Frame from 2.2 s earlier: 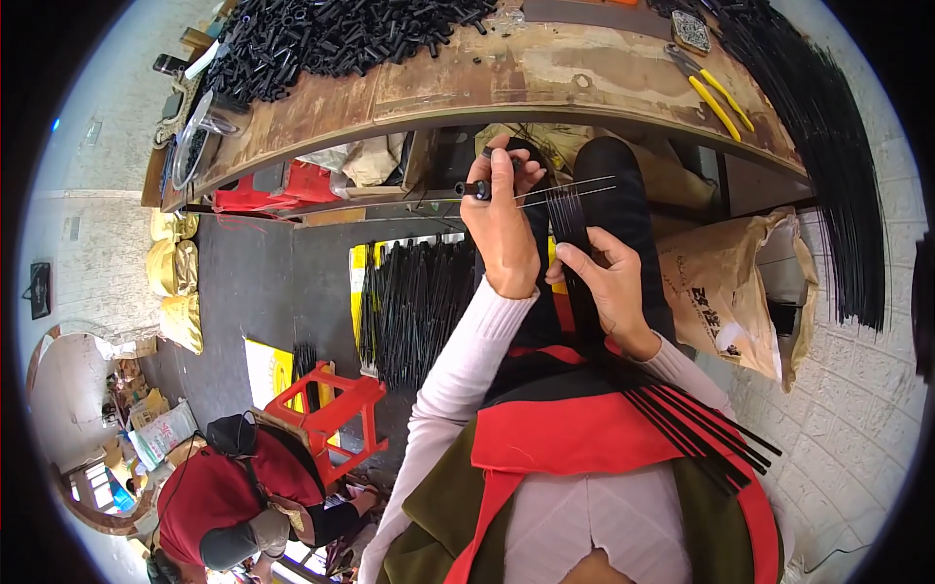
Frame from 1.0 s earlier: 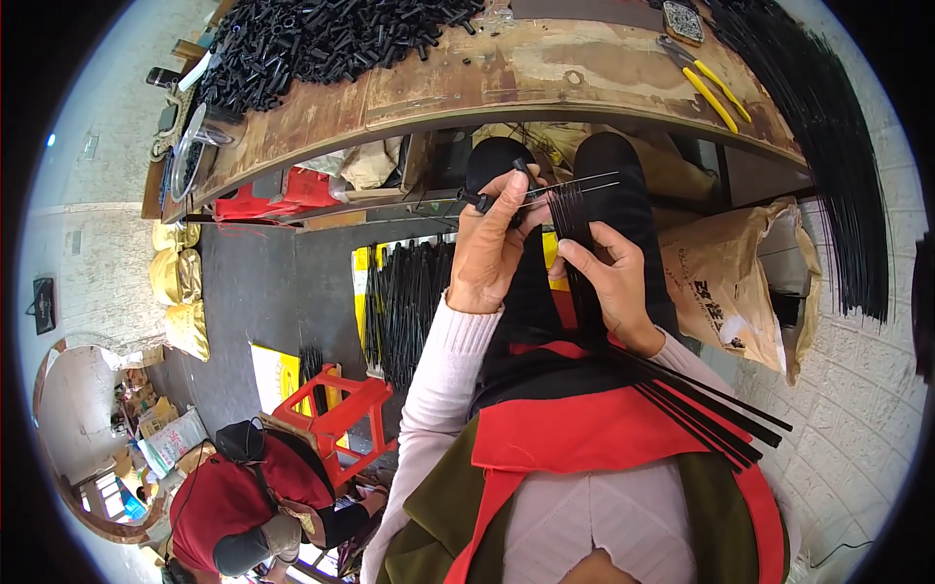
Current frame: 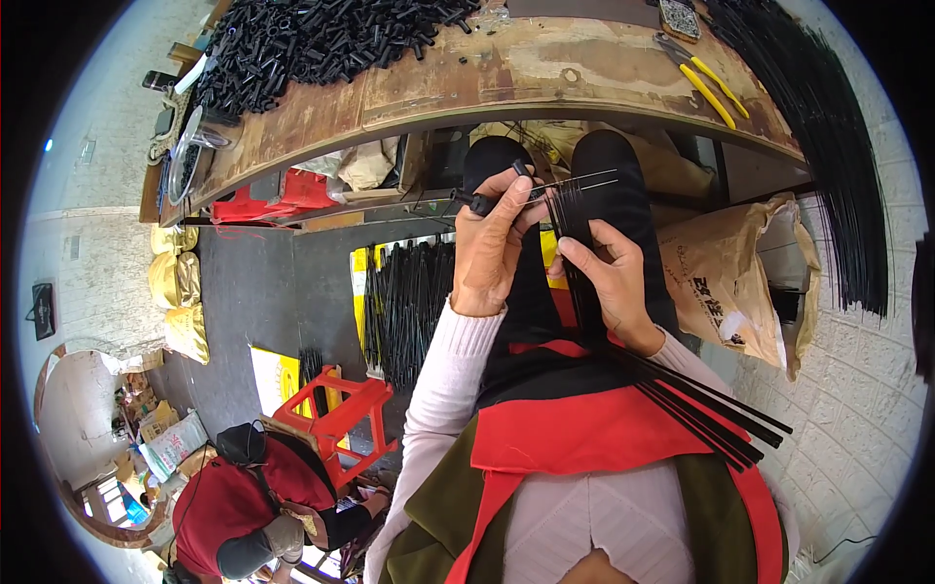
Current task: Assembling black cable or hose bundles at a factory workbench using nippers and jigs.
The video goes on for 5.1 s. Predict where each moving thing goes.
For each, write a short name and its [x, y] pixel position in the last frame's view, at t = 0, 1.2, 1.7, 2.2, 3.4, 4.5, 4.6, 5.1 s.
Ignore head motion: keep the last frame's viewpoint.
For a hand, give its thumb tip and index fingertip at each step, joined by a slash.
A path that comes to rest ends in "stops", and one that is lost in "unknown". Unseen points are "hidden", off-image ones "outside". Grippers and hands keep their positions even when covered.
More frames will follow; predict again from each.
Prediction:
long black plastic sleeve: [472, 201] [480, 217] [492, 216] [493, 227] [532, 134] [539, 145] [539, 146] [531, 147]
short black plastic hub: [522, 171] [528, 182] [540, 185] [536, 193] [547, 170] [552, 180] [553, 180] hidden
left hand: [521, 184]/[523, 174] [528, 206]/[528, 182] [531, 210]/[540, 187] [532, 216]/[561, 205] [538, 153]/[537, 139] [543, 166]/[542, 144] [542, 166]/[542, 145] [537, 190]/[510, 144]
right hand: [563, 243]/[559, 238] [565, 237]/[558, 226] [570, 239]/[555, 230] [568, 241]/[544, 234] [573, 236]/[554, 204] stops

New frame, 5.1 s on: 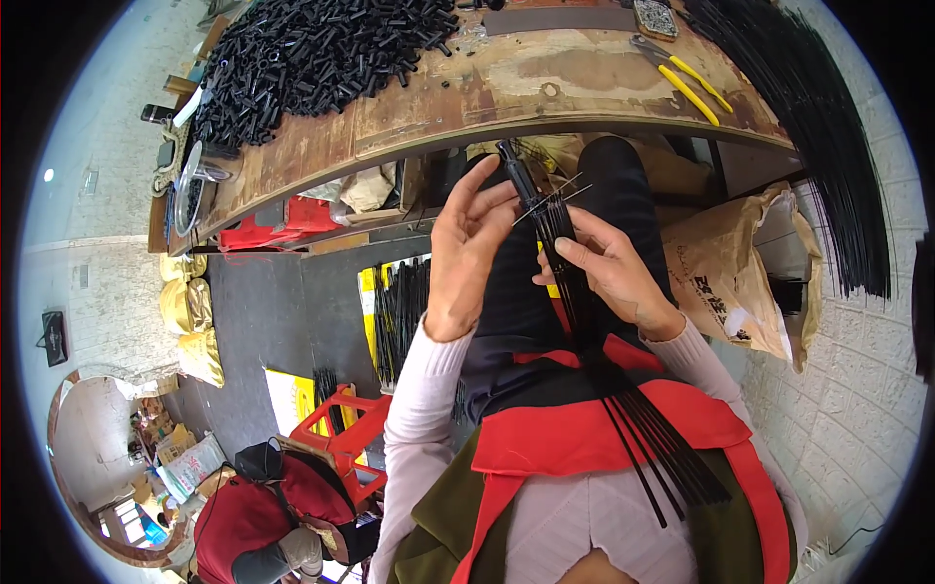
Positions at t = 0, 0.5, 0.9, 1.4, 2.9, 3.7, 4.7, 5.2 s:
bundle of black rods with tie wires: [590, 347] [590, 348] [589, 348] [591, 349] [521, 266] [515, 249] [507, 227] [503, 225]
long black plastic sleeve: [514, 166] [509, 171] [512, 168] [514, 169] [473, 169] [466, 161] [492, 120] [486, 135]
left hand: [522, 209]/[495, 165] [526, 222]/[479, 160] [522, 221]/[496, 186] [530, 219]/[505, 197] [493, 221]/[486, 187] [488, 208]/[492, 179] [525, 190]/[506, 169] [543, 199]/[528, 177]
right hand: [558, 243]/[538, 218] [554, 247]/[532, 220] [556, 246]/[534, 219] [556, 244]/[534, 217] [527, 246]/[523, 222] [525, 227]/[517, 219] [532, 208]/[537, 187] [530, 217]/[539, 205]

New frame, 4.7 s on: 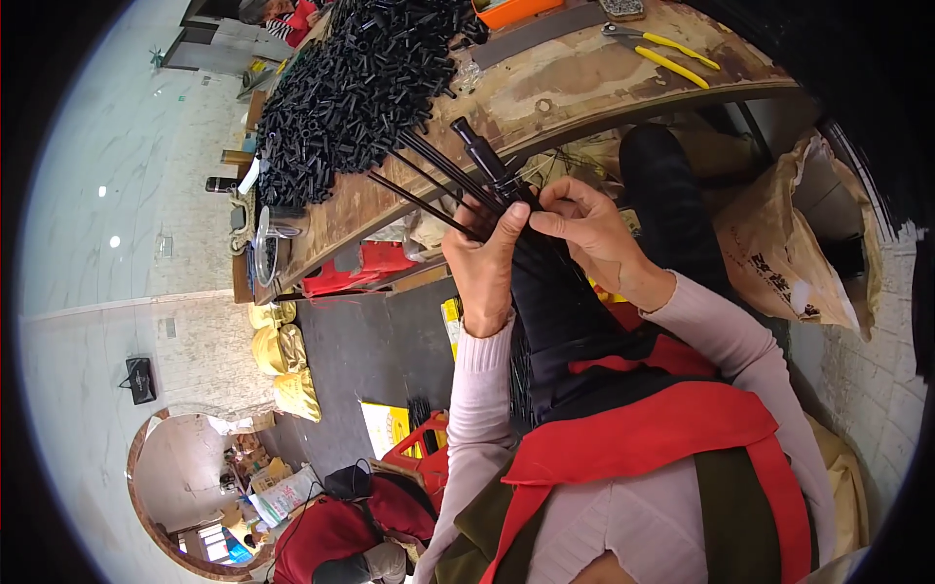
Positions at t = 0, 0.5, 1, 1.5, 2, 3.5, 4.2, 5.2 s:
bundle of black rods with tie wires: [519, 241] [513, 240] [514, 233] [518, 230] [518, 246] [540, 242] [550, 251] [569, 230]
long black plastic sleeve: [481, 152] [477, 167] [486, 169] [491, 168] [488, 185] [528, 197] [550, 208] [571, 180]
yellow-handled nippers: [654, 47] [654, 47] [654, 47] [654, 47] [654, 47] [682, 210] [653, 243] [670, 242]
left hand: [524, 205]/[507, 190] [539, 209]/[525, 192] [542, 207]/[533, 194] [542, 204]/[536, 187] [539, 216]/[534, 193] [577, 238]/[577, 207] [595, 254]/[607, 217] [600, 223]/[620, 196]
right hand: [537, 220]/[540, 199] [538, 228]/[545, 215] [556, 221]/[554, 207] [554, 218]/[549, 210] [548, 228]/[524, 228] [686, 225]/[672, 209] [667, 287]/[640, 237] [693, 288]/[680, 277]

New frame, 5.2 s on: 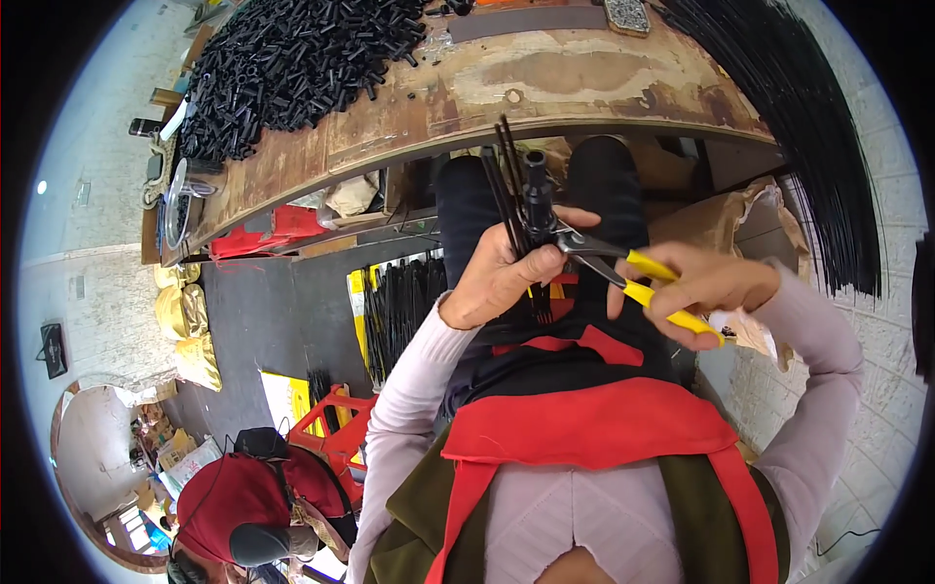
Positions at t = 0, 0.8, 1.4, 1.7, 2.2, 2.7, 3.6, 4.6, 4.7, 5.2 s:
bundle of black rods with tie wires: [524, 241] [507, 245] [504, 252] [505, 257] [496, 250] [503, 235] [499, 233] [509, 246] [508, 246] [507, 259]
long black plastic sleeve: [538, 188] [509, 194] [507, 198] [511, 202] [499, 192] [502, 176] [495, 173] [512, 183] [511, 184] [515, 204]
yellow-handled nippers: [631, 274] [600, 275] [611, 266] [607, 274] [595, 270] [597, 239] [593, 261] [615, 252] [615, 252] [615, 293]
left hand: [565, 244]/[582, 213] [544, 249]/[564, 216] [547, 263]/[564, 232] [548, 262]/[553, 243] [539, 248]/[537, 249] [539, 228]/[540, 225] [526, 223]/[527, 217] [541, 240]/[541, 234] [539, 241]/[540, 233] [537, 261]/[541, 254]
right hand: [645, 323]/[629, 306] [587, 296]/[594, 301] [621, 303]/[602, 246] [615, 294]/[605, 278] [587, 284]/[609, 303] [602, 266]/[632, 270] [606, 273]/[581, 228] [645, 247]/[590, 197] [646, 251]/[590, 200] [623, 342]/[617, 288]

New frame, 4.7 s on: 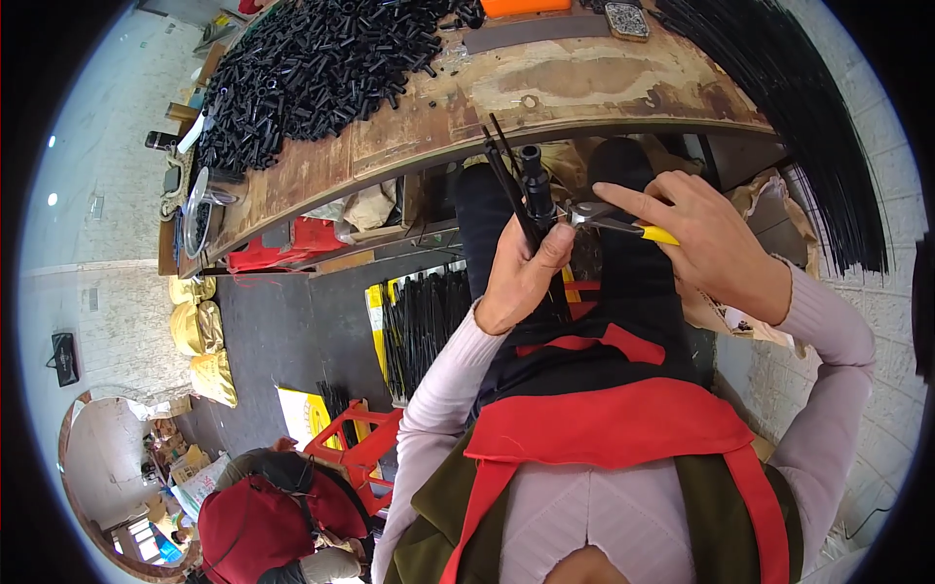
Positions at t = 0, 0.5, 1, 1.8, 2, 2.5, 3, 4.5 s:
bundle of black rods with tie wires: [536, 237] [536, 248] [525, 234] [535, 222] [543, 235] [546, 238] [548, 244] [538, 196]
long black plastic sleeve: [536, 178] [542, 196] [527, 175] [537, 163] [548, 183] [550, 188] [554, 192] [537, 150]
yellow-handled nippers: [637, 231] [642, 263] [631, 247] [630, 222] [634, 273] [639, 272] [640, 258] outside
left hand: [566, 229]/[565, 224] [565, 248]/[567, 243] [554, 232]/[563, 236] [572, 208]/[581, 185] [581, 243]/[596, 217] [590, 249]/[602, 219] [598, 242]/[590, 226] [568, 180]/[574, 174]
right hand: [664, 236]/[610, 189] [650, 320]/[640, 272] [644, 311]/[623, 265] [652, 242]/[637, 195] [649, 328]/[625, 305] [659, 309]/[638, 276] [640, 274]/[636, 268] [627, 15]/[635, 20]

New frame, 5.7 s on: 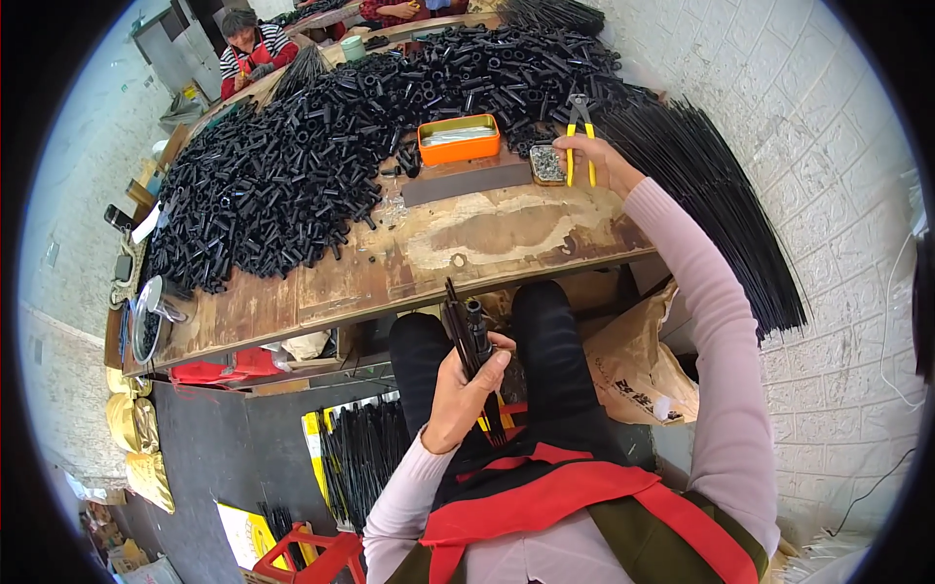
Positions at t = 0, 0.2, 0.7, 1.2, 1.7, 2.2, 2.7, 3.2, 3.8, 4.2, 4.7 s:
bundle of black rods with tie wires: [476, 368] [475, 378] [455, 392] [457, 396] [456, 395] [456, 395] [456, 391] [453, 390] [449, 389] [443, 393] [462, 406]
long black plastic sleeve: [476, 323] [476, 334] [454, 356] [457, 357] [456, 356] [456, 355] [458, 349] [454, 349] [448, 348] [444, 352] [467, 368]
yellow-handled nippers: [580, 133] [584, 144] [534, 342] [526, 348] [527, 347] [528, 344] [528, 340] [522, 338] [520, 342] [525, 362] [550, 406]
left hand: [504, 355]/[508, 348] [503, 363]/[507, 356] [448, 391]/[485, 340] [452, 397]/[484, 339] [456, 398]/[483, 341] [460, 397]/[484, 340] [460, 390]/[484, 338] unknown
right hand: [557, 146]/[558, 151] [560, 159]/[558, 158] [500, 369]/[493, 364] [495, 373]/[479, 368] [493, 374]/[479, 369] [493, 370]/[479, 365] [492, 370]/[480, 364] [487, 366]/[476, 360] [484, 372]/[480, 369] [522, 380]/[522, 375] [547, 413]/[536, 412]

